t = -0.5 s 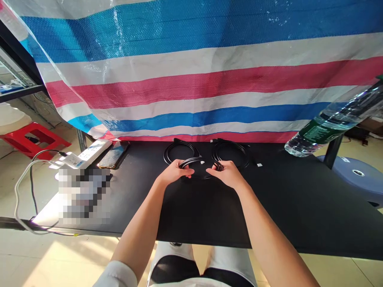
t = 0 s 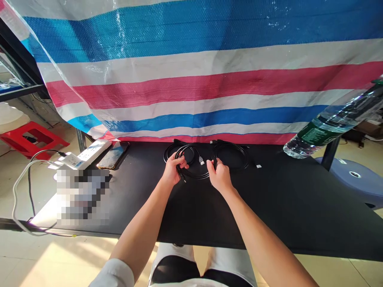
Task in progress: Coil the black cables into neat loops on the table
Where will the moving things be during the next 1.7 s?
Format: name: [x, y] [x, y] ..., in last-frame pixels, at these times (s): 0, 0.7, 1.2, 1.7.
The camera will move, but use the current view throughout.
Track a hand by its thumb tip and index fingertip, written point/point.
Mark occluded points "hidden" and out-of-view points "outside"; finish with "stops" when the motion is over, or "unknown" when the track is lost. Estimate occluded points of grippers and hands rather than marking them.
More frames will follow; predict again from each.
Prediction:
black USB cable: [194, 163] [177, 151] [181, 155] [181, 155]
left hand: [186, 156]/[181, 156] [171, 158]/[163, 148] [162, 153]/[156, 148] [138, 149]/[125, 149]
right hand: [205, 159]/[207, 167] [186, 153]/[188, 155] [194, 148]/[201, 146] [233, 150]/[235, 150]

